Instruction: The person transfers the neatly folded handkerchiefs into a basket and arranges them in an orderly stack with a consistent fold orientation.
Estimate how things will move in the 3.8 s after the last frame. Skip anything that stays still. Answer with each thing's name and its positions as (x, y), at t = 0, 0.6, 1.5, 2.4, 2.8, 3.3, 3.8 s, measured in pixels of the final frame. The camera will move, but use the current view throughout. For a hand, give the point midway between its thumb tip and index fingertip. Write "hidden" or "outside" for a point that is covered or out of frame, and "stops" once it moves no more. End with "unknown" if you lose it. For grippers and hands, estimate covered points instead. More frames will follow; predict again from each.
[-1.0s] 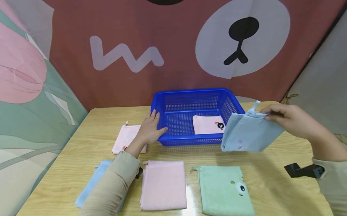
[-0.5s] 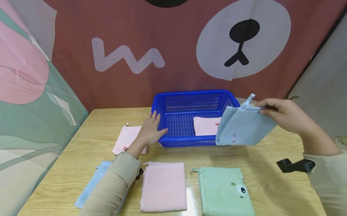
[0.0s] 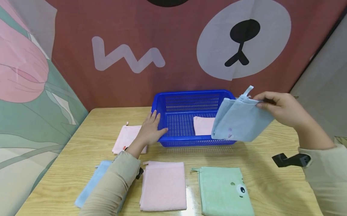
light blue folded handkerchief: (240, 120) (234, 111) (225, 118) (219, 124) (218, 122) (215, 122) (213, 123)
right hand: (257, 103) (251, 95) (237, 104) (226, 113) (225, 110) (220, 109) (217, 112)

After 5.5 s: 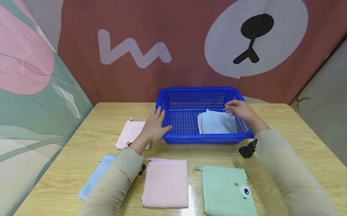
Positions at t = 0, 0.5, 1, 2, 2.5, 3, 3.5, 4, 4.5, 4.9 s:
right hand: (228, 105) (228, 107) (232, 111) (235, 136) (229, 152) (227, 161) (225, 169) (227, 173) stops

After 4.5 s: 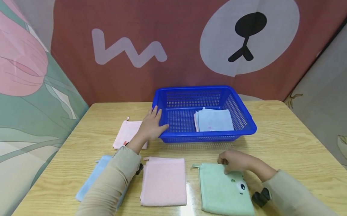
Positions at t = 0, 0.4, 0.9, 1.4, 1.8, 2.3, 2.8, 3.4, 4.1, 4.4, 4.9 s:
green folded handkerchief with a face: (225, 188) (225, 188) (225, 188) (226, 188) (226, 187) (225, 184) (224, 179) (223, 170) (223, 160) (223, 153) (221, 142)
right hand: (225, 171) (225, 171) (227, 170) (229, 169) (228, 167) (230, 164) (230, 160) (230, 154) (233, 145) (235, 139) (236, 129)

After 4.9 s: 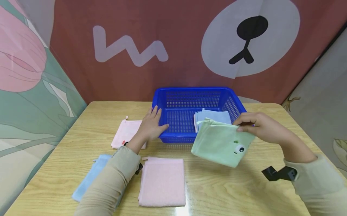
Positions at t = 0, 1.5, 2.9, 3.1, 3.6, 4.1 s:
green folded handkerchief with a face: (222, 143) (227, 114) (225, 114) (224, 116) (222, 120) (221, 122)
right hand: (237, 130) (245, 99) (241, 102) (240, 104) (236, 108) (231, 111)

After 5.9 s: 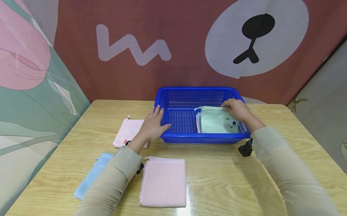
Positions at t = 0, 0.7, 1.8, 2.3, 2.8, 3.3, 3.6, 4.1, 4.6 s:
right hand: (225, 108) (223, 110) (227, 107) (228, 106) (227, 106) (234, 109) (238, 111) (239, 118) unknown

